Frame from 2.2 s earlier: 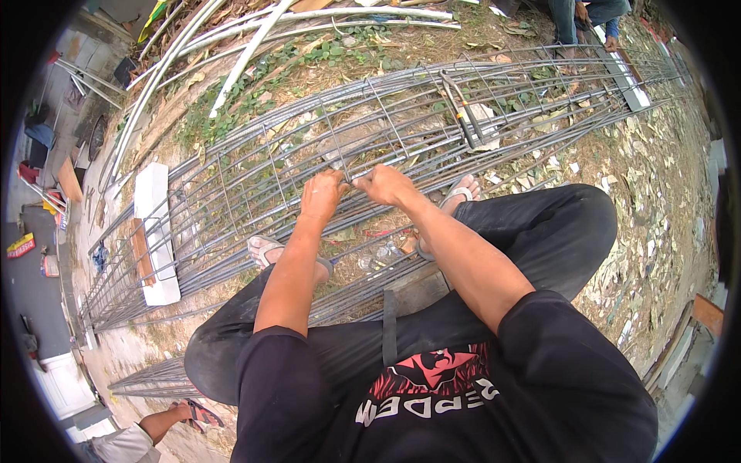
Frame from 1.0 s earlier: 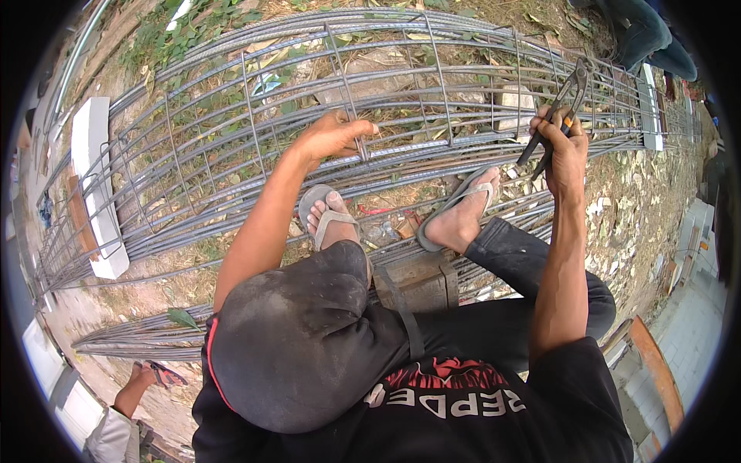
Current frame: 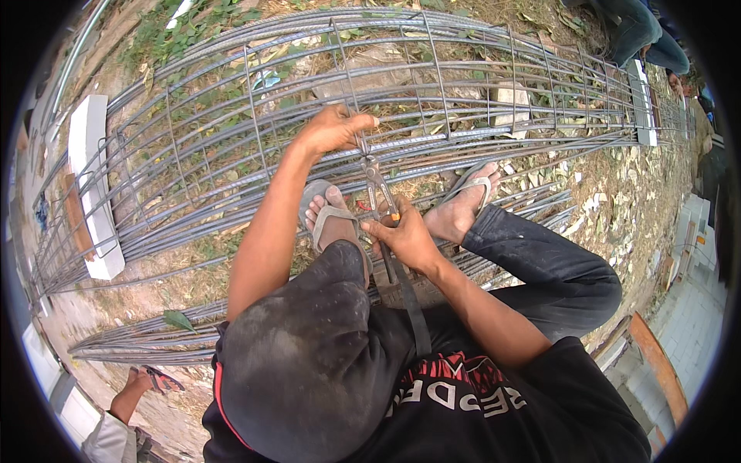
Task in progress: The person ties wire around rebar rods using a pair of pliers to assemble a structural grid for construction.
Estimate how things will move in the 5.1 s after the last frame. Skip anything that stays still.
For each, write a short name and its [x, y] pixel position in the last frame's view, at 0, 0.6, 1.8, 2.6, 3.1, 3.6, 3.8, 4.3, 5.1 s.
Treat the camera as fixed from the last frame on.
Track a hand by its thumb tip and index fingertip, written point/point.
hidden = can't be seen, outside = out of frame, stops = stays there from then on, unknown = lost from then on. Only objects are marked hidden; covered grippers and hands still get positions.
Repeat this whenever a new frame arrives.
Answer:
left hand: [378, 120]/[360, 127] [373, 121]/[357, 126] [374, 122]/[358, 127] [374, 119]/[358, 125] [375, 121]/[357, 122] [372, 119]/[356, 121] [377, 124]/[360, 125] [370, 118]/[356, 122] [359, 148]/[349, 132]
right hand: [377, 218]/[385, 206] [385, 216]/[372, 225] [372, 234]/[384, 213] [378, 207]/[382, 194] [372, 228]/[375, 213] [393, 193]/[373, 226] [388, 223]/[405, 199] [390, 198]/[360, 226] [389, 224]/[388, 215]

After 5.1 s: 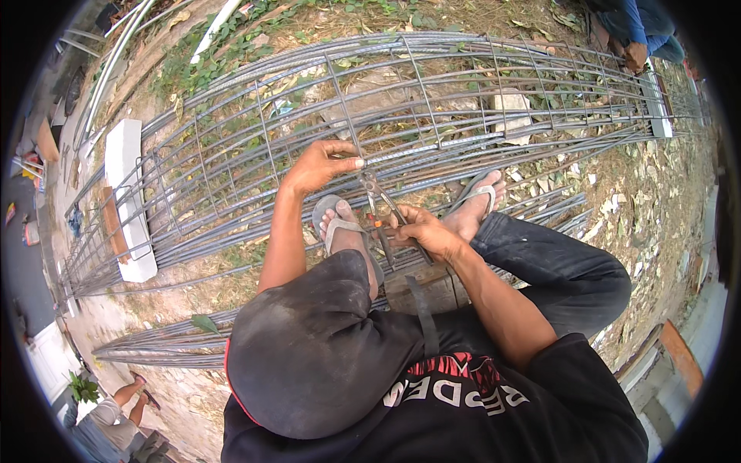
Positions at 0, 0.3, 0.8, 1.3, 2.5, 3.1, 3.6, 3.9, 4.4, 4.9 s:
metal pliers with orange-marked handles: [382, 214] [389, 212] [406, 184] [387, 205] [409, 179] [400, 189] [400, 171] [423, 161] [399, 206] [410, 195]
left hand: [361, 163]/[355, 150] [364, 168]/[361, 163] [366, 161]/[360, 164] [362, 165]/[358, 167] [376, 157]/[361, 173] [370, 162]/[353, 179] [369, 162]/[363, 166] [383, 159]/[376, 169] [359, 175]/[350, 169] [362, 170]/[349, 159]
right hand: [394, 232]/[392, 223] [389, 222]/[388, 217] [416, 201]/[421, 167] [394, 222]/[402, 199] [419, 189]/[420, 172] [410, 199]/[413, 186] [416, 180]/[412, 165] [446, 167]/[435, 152] [409, 216]/[412, 198] [431, 184]/[428, 173]

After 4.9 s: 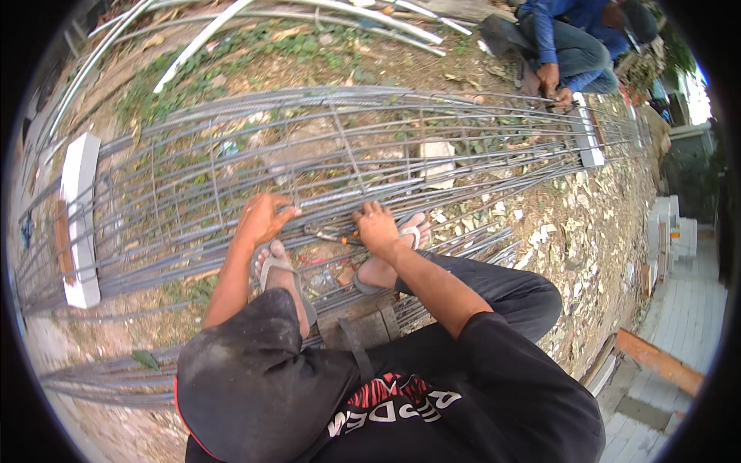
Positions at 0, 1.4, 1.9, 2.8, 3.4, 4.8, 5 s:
metal pliers with orange-marked handles: [342, 238] [356, 245] stops
short piece of thin tie wire: hidden [313, 221] [309, 233] [308, 224] [305, 202] [304, 218] [303, 222]
left hand: [298, 212]/[287, 202] [290, 188]/[290, 195] [298, 192]/[299, 210] [301, 205]/[292, 207] [296, 210]/[292, 206] [298, 216]/[295, 206] [299, 218]/[296, 206]
right hand: [361, 229]/[359, 218] [345, 248]/[335, 225] [324, 242]/[314, 244] [313, 229]/[311, 231] [312, 201]/[309, 194] [314, 225]/[319, 209] [311, 231]/[313, 228]

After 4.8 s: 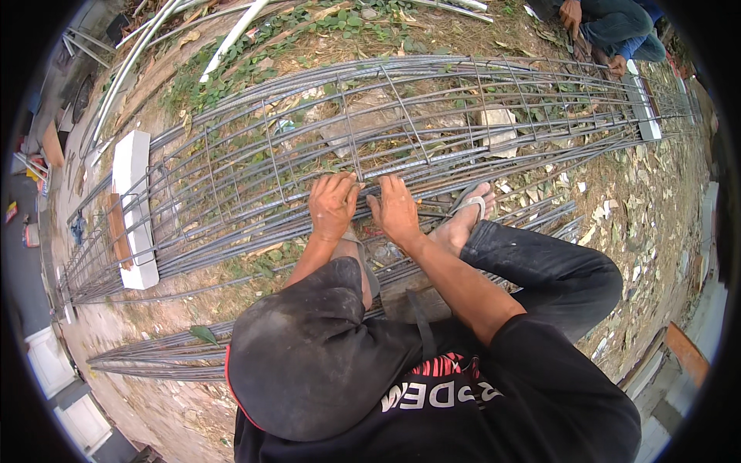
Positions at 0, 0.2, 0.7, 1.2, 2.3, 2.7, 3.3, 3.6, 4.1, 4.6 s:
metal pliers with orange-marked handles: [426, 212] [426, 212] [426, 212] [426, 212] [397, 210] [383, 223] [381, 220] [380, 216] [382, 217] [398, 193]
left hand: [358, 186]/[354, 177] [358, 189]/[355, 177] [351, 204]/[349, 192] [363, 175]/[361, 190] [366, 163]/[354, 179] [368, 159]/[338, 186] stops
right hand: [374, 195]/[379, 179] [371, 201]/[373, 198] [355, 180]/[365, 183] [362, 194]/[369, 190] [408, 216]/[412, 202] [386, 239]/[384, 217] [376, 229]/[377, 213] [370, 216]/[375, 221] [388, 225]/[400, 214] [421, 190]/[412, 177]

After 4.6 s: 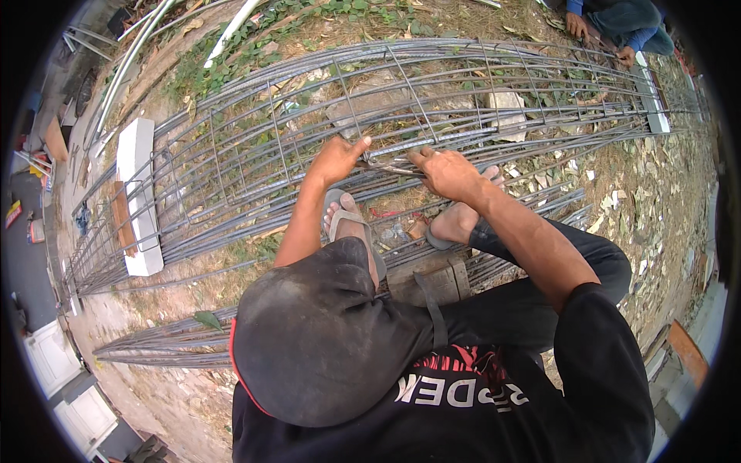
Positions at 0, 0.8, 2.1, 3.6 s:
metal pliers with orange-marked handles: [403, 170] [394, 198] [393, 197] [386, 211]
right hand: [427, 170]/[418, 157] [391, 209]/[391, 209] [399, 206]/[409, 200] [388, 208]/[381, 229]

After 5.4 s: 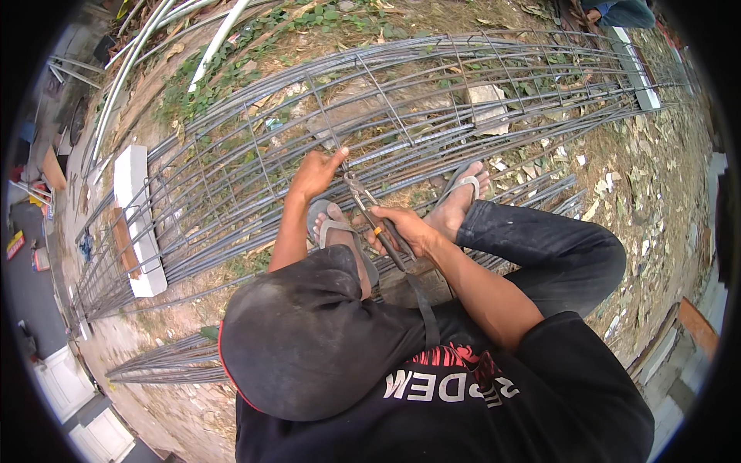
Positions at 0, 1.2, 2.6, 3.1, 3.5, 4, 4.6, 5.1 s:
metal pliers with orange-marked handles: [373, 221] [373, 205] [411, 206] [411, 206] [411, 206] [411, 206] [411, 206] hidden
left hand: [347, 150]/[323, 178] [347, 149]/[336, 168] [338, 142]/[339, 165] [329, 136]/[336, 157] [338, 151]/[337, 165] [329, 164]/[321, 169] [380, 170]/[370, 174] [458, 196]/[447, 197]
right hand: [374, 216]/[365, 217] [367, 203]/[389, 185] [372, 175]/[377, 185] [376, 209]/[379, 219] [506, 160]/[502, 135] [523, 335]/[525, 341] [497, 343]/[495, 345] [502, 342]/[498, 338]

